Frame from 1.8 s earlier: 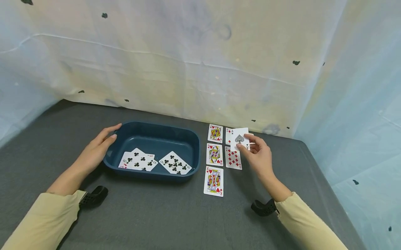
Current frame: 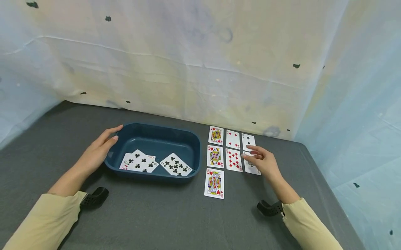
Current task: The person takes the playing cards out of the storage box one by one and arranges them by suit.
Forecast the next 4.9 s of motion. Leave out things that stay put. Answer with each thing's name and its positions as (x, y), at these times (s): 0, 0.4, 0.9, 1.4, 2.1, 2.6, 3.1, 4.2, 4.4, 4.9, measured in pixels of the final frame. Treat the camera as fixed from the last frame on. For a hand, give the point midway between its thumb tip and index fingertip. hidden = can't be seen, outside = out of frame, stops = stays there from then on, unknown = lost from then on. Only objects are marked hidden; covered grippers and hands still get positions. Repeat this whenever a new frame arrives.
eight of diamonds card: (149, 165) (149, 165) (149, 165) (149, 165) (146, 162) (145, 163) (144, 161) (166, 153) (175, 149) (206, 153)
right hand: (243, 151) (218, 141) (175, 137) (144, 146) (142, 161) (146, 167) (143, 165) (166, 148) (175, 149) (206, 155)

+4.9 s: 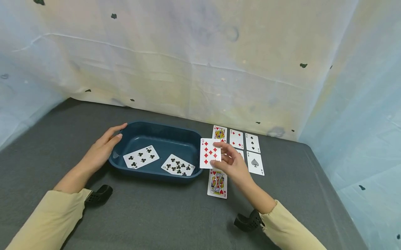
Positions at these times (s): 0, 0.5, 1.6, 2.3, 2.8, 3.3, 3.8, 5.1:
eight of diamonds card: (211, 153) (232, 172) (240, 186) stops
ten of clubs card: (178, 166) (178, 166) (178, 166) (178, 166) (178, 166) (178, 166) (178, 166) (170, 164)
right hand: (210, 154) (232, 171) (236, 184) (226, 170) (196, 151) (165, 147) (163, 161) (167, 163)

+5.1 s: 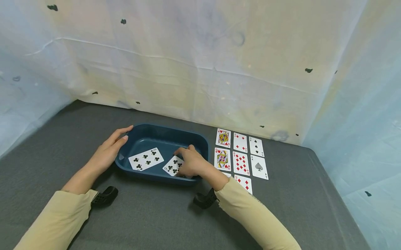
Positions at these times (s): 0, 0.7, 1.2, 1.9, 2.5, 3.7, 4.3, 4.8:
ten of clubs card: (175, 166) (184, 153) (202, 145) (240, 143) (262, 143) (273, 149) stops
right hand: (172, 165) (176, 145) (195, 139) (236, 136) (262, 140) (271, 150) (267, 143) (243, 139)

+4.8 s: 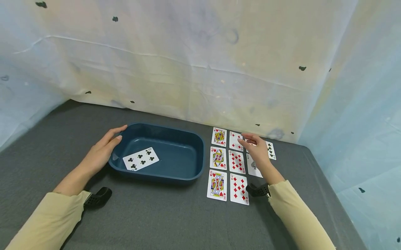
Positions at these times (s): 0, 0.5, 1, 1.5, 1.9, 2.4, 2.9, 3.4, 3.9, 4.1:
six of clubs card: (141, 159) (141, 159) (141, 159) (141, 159) (141, 159) (140, 160) (147, 160) (153, 156) (178, 145) (192, 146)
right hand: (239, 138) (214, 140) (183, 135) (151, 137) (143, 146) (139, 158) (149, 160) (151, 151) (175, 141) (189, 142)

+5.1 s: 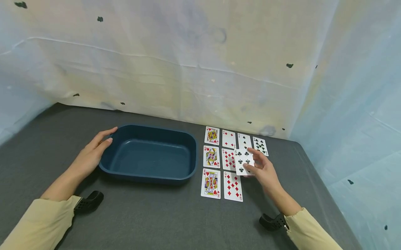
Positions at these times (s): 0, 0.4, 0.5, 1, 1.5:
six of clubs card: (244, 162) (255, 166) (258, 166) (267, 166) (264, 166)
right hand: (244, 158) (255, 161) (259, 161) (268, 162) (265, 165)

